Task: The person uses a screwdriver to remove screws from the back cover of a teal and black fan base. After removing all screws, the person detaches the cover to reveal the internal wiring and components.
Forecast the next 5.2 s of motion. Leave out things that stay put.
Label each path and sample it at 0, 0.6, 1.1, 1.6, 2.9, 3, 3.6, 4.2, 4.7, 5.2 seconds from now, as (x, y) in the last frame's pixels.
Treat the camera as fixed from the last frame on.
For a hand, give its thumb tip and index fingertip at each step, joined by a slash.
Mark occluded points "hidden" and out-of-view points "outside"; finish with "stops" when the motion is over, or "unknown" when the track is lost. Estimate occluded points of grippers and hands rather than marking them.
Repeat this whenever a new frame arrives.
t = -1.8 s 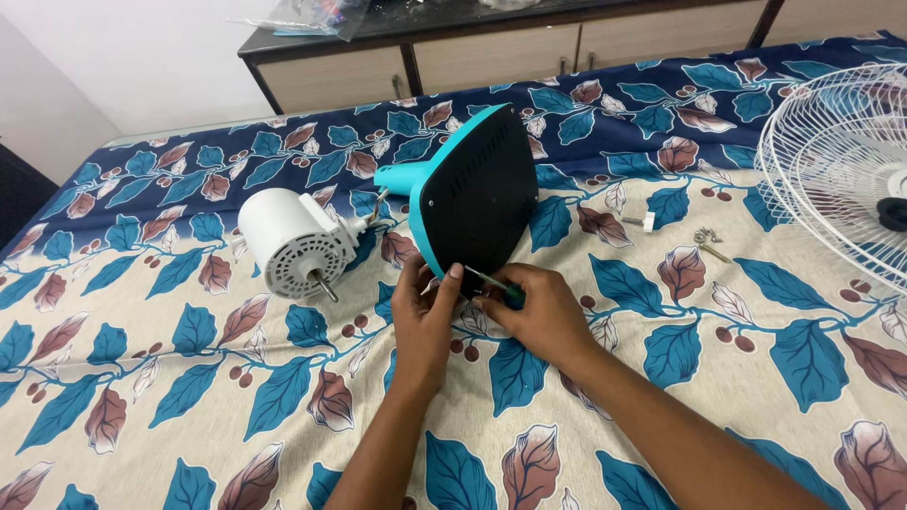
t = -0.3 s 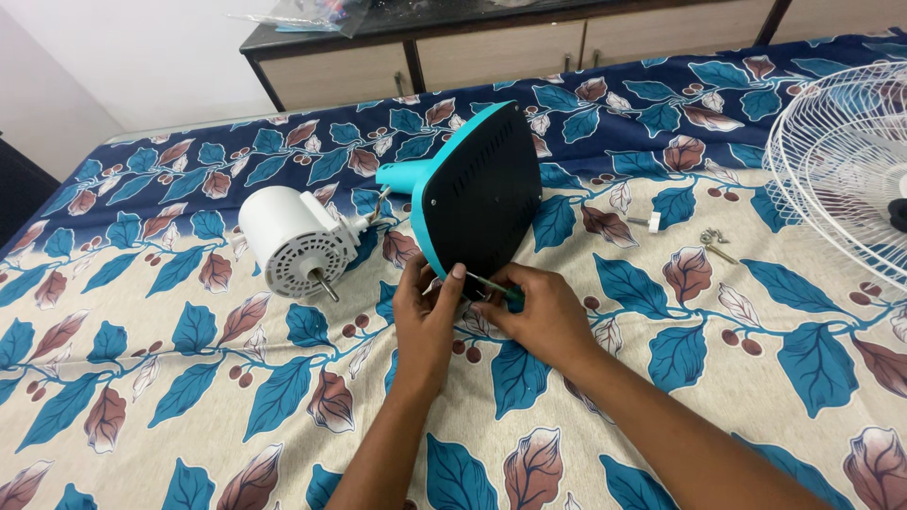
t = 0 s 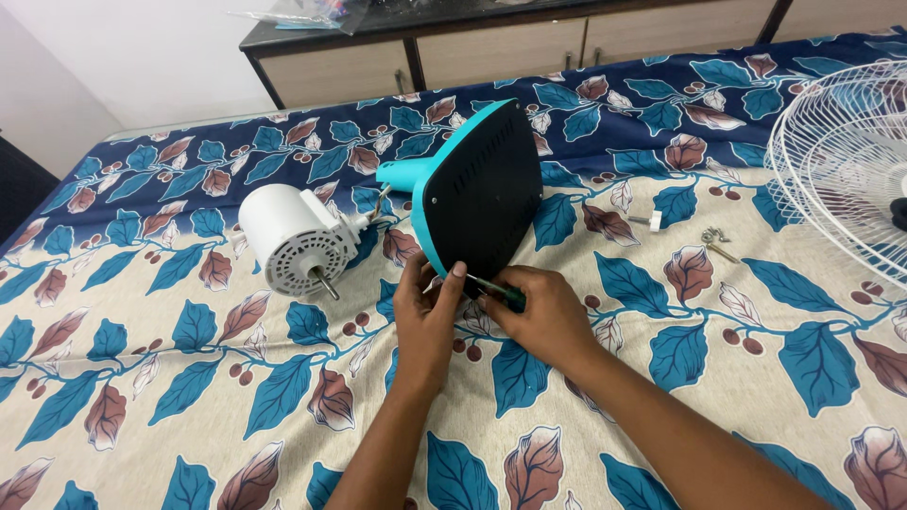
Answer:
green-handled screwdriver: (499, 290) (684, 237) (747, 233) (716, 220) (465, 223) (465, 223) (462, 225) stops
teal and black fan base: (473, 193) (466, 192) (468, 187) (471, 186) (452, 182) stops
small silver screw: (434, 200) (434, 200) (434, 200) (434, 200) (434, 200) (434, 200) (404, 224) stops
left hand: (459, 268)/(450, 253) (450, 264)/(440, 246) (451, 259)/(425, 238) (451, 231)/(403, 138) (405, 240)/(391, 198) stops
right hand: (481, 301)/(488, 290) (660, 240)/(659, 238) (724, 238)/(737, 229) (687, 226)/(674, 196) (467, 235)/(458, 213) (467, 235)/(460, 213) (464, 236)/(456, 216) (473, 242)/(469, 231) (479, 240)/(474, 229) (471, 242)/(468, 226)

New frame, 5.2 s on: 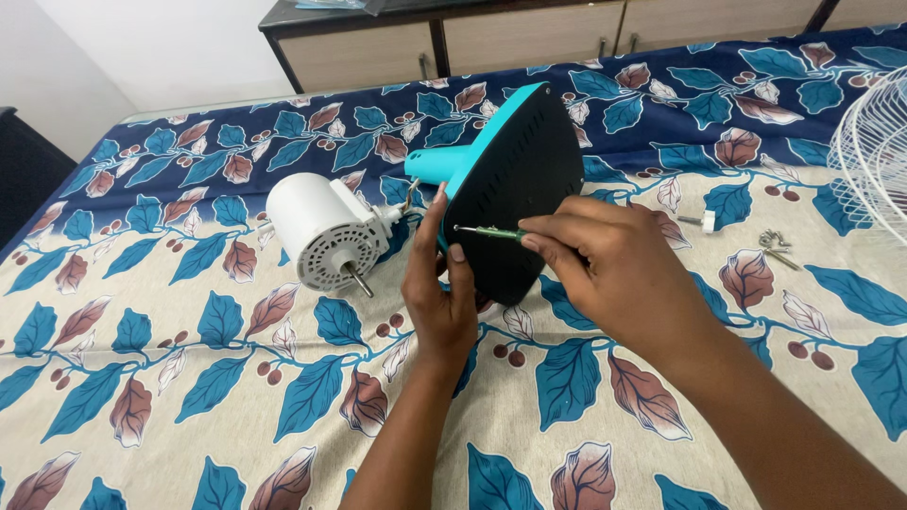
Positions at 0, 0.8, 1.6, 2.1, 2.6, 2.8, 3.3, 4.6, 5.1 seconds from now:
green-handled screwdriver: (520, 235) (519, 232) (516, 237) (520, 254) (497, 246) (524, 242) (521, 237) (509, 226) (513, 234)
small silver screw: (456, 228) (461, 226) (462, 226) (465, 224) (468, 220) (465, 222) (462, 219) stops
left hand: (454, 243)/(438, 197) (463, 242)/(442, 193) (463, 239)/(443, 192) (465, 238)/(448, 191) (465, 238)/(449, 187) (466, 239)/(448, 190) (462, 239)/(443, 193) (468, 231)/(452, 181) (467, 232)/(449, 182)
right hand: (529, 248)/(523, 230) (541, 248)/(516, 227) (521, 252)/(515, 230) (507, 258)/(501, 233) (500, 244)/(478, 252) (508, 240)/(495, 236) (510, 240)/(498, 234) (529, 244)/(504, 210) (511, 247)/(505, 224)

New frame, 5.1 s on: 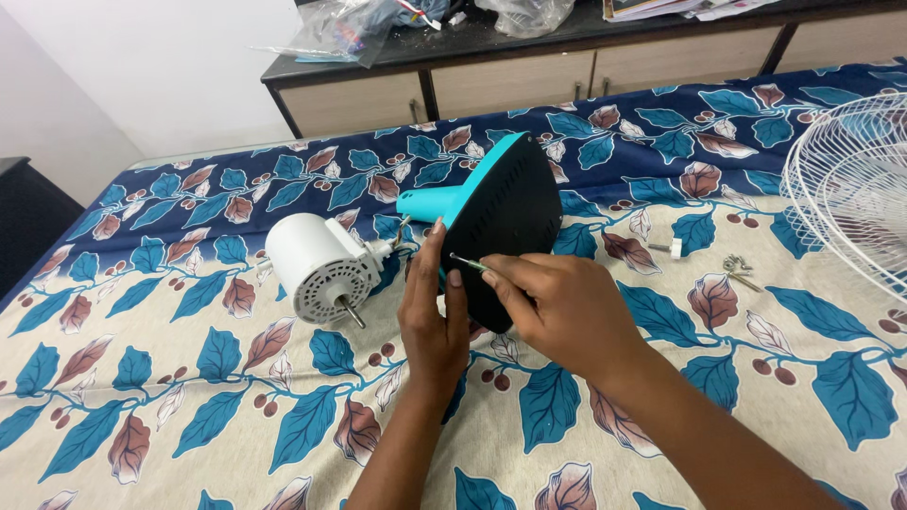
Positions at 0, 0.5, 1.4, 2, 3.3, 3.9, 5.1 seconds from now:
green-handled screwdriver: (493, 271) (503, 272) (506, 272) (501, 270) (489, 260) hidden (549, 264)
left hand: (452, 270)/(435, 226) (455, 269)/(438, 226) (454, 272)/(436, 228) (458, 270)/(438, 224) (451, 270)/(430, 222) (455, 268)/(430, 220) (494, 276)/(474, 256)
right hand: (491, 282)/(487, 262) (494, 277)/(494, 273) (495, 275)/(493, 268) (495, 283)/(492, 264) (497, 275)/(485, 252) (474, 279)/(484, 273) (542, 270)/(544, 248)

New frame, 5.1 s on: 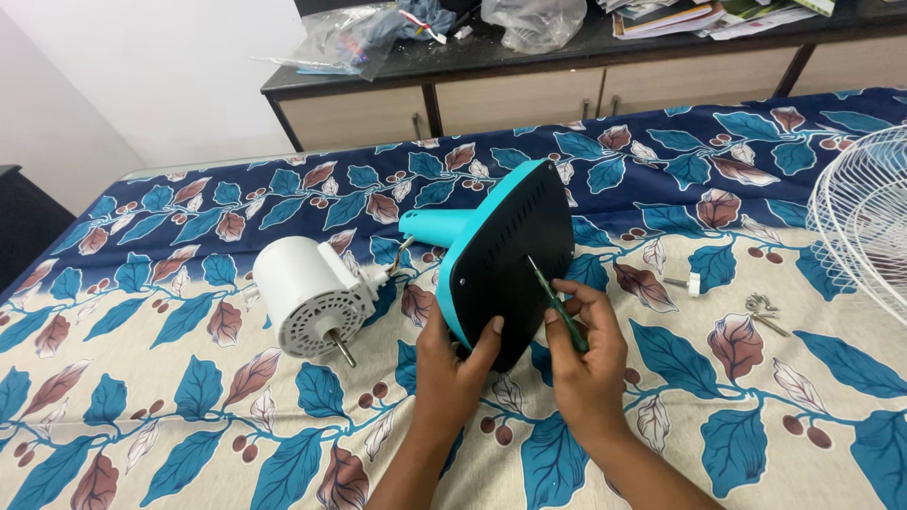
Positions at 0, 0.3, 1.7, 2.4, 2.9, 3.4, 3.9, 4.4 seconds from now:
green-handled screwdriver: (558, 306) (558, 305) (512, 308) (509, 302) (519, 294) (512, 299) stops
left hand: (499, 320)/(477, 294) (496, 320)/(475, 288) (501, 319)/(479, 292) (493, 325)/(416, 266) (500, 322)/(435, 262) stops
right hand: (550, 313)/(553, 289) (550, 311)/(551, 286) (520, 325)/(517, 299) (518, 316)/(509, 292) (542, 310)/(516, 277) (514, 320)/(506, 287) stops

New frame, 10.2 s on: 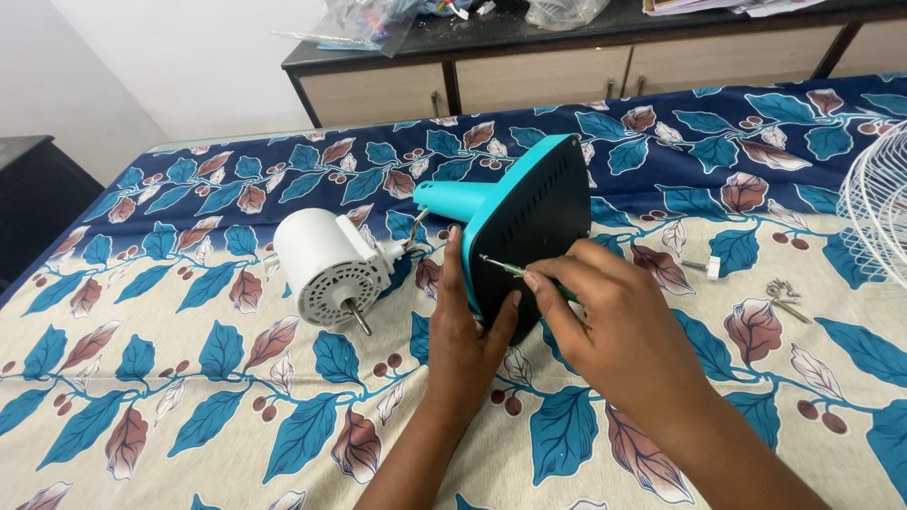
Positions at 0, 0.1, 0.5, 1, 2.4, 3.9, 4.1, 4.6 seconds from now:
green-handled screwdriver: (534, 278) (535, 276) (539, 278) (543, 279) (541, 271) (504, 265) (557, 271) (872, 301)
right hand: (530, 288)/(531, 271) (532, 289)/(530, 268) (540, 287)/(538, 272) (539, 288)/(538, 275) (539, 288)/(529, 260) (491, 268)/(491, 250) (538, 272)/(539, 260) (829, 298)/(839, 291)

